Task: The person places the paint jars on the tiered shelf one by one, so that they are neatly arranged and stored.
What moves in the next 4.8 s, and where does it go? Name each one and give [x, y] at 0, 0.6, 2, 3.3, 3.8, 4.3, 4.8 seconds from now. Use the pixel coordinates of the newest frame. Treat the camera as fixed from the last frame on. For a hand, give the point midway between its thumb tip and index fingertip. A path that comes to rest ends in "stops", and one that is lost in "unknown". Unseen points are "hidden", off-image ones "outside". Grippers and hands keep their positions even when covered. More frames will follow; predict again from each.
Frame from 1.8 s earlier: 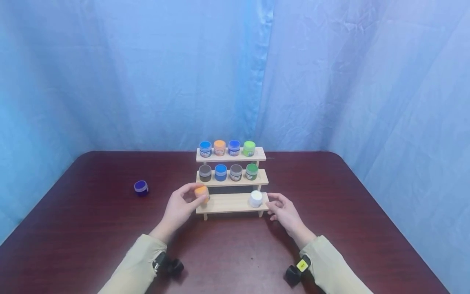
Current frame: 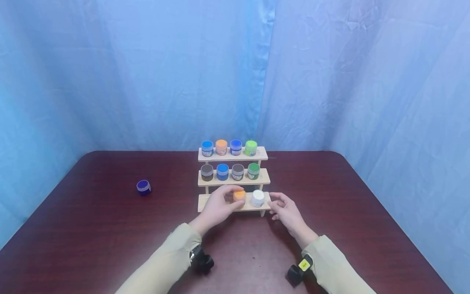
left hand: [247, 194] [249, 195] [247, 196] [203, 193] [174, 181] [156, 175] [144, 174]

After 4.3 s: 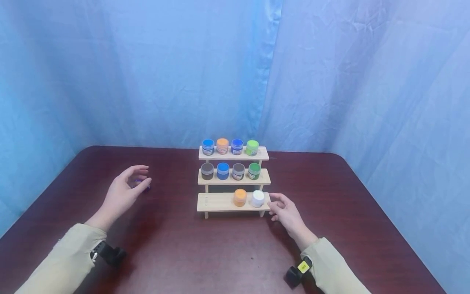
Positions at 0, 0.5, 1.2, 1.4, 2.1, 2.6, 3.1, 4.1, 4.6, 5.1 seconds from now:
dark purple paint jar: [144, 184] [144, 184] [144, 184] [144, 184] [142, 184] [142, 184] [142, 185] [145, 180] [147, 184] [158, 189]
left hand: [156, 172] [143, 171] [148, 174] [149, 175] [152, 178] [152, 183] [152, 184] [154, 179] [157, 184] [167, 188]

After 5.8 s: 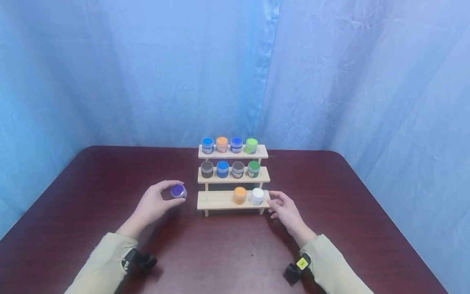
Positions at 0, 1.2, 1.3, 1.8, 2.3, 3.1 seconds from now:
dark purple paint jar: [178, 192] [215, 196] [217, 197] [221, 196] stops
left hand: [188, 191] [224, 195] [226, 196] [230, 195] [231, 195] [225, 192]

